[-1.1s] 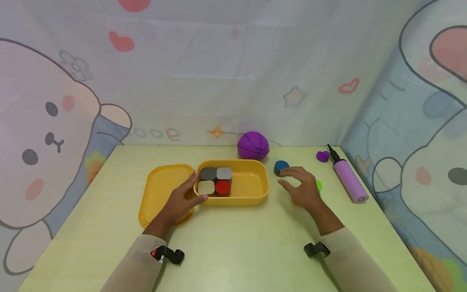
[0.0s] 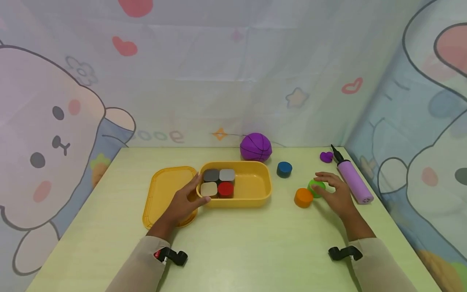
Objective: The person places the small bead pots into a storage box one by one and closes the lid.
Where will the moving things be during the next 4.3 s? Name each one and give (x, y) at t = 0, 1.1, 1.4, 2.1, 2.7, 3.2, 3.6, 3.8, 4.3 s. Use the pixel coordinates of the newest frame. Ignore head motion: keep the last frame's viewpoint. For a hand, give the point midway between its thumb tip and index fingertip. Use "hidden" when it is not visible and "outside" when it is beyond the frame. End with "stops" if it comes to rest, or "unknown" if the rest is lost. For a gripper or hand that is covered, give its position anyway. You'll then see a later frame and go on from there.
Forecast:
green bead pot: (316, 188) (316, 187) (316, 187) (316, 187) (319, 184) (320, 179) (310, 176) (306, 173) (290, 169)
right hand: (306, 180) (307, 183) (308, 183) (307, 183) (311, 179) (311, 177) (303, 173) (299, 171) (285, 169)

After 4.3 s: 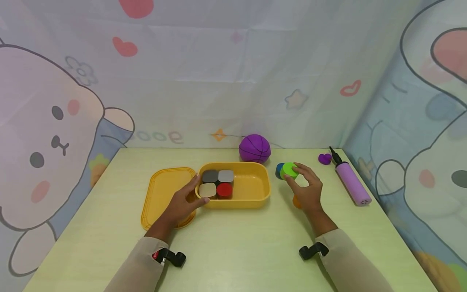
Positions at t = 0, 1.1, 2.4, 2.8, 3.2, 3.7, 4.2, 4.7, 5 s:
green bead pot: (289, 170) (253, 174) (245, 182) (241, 180) stops
right hand: (284, 171) (250, 174) (243, 179) (244, 179) (244, 179) (247, 172) (260, 170) (271, 175) (279, 177)

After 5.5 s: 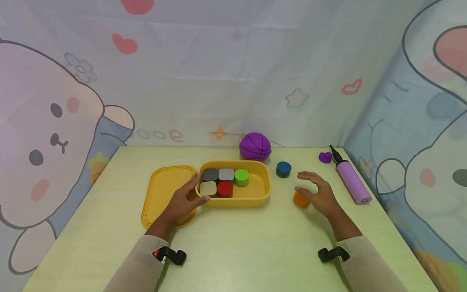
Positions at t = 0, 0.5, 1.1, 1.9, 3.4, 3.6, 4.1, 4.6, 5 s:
orange bead pot: (301, 199) (301, 199) (303, 197) (303, 197) (301, 182) (298, 181) (285, 180) (269, 180) (261, 181)
right hand: (290, 180) (297, 186) (293, 191) (293, 192) (296, 179) (293, 178) (281, 179) (266, 177) (257, 178)

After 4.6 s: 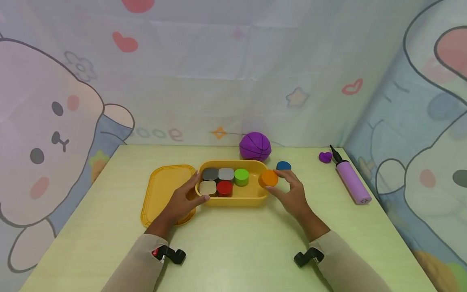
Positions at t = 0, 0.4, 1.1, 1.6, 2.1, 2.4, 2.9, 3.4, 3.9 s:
orange bead pot: (269, 179) (260, 181) (249, 182) (245, 187) (244, 188) stops
right hand: (265, 177) (257, 177) (247, 178) (244, 181) stops

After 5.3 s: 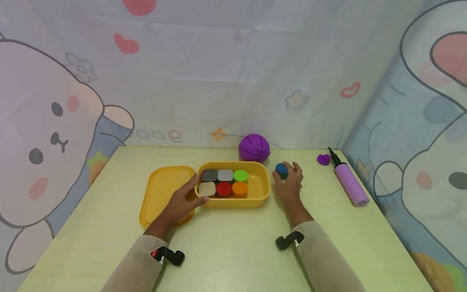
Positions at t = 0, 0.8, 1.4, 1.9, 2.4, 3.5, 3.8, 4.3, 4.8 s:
blue bead pot: (282, 170) (282, 170) (282, 168) (280, 165) (278, 166) (259, 176) (258, 179) (256, 181) (254, 184)
right hand: (274, 165) (274, 169) (275, 167) (275, 165) (275, 167) (257, 177) (255, 179) (253, 179) (252, 183)

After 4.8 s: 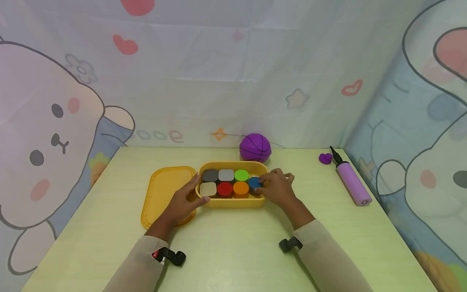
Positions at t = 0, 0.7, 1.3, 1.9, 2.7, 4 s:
right hand: (253, 183) (252, 181) (252, 174) (234, 182) (205, 214) (188, 217)

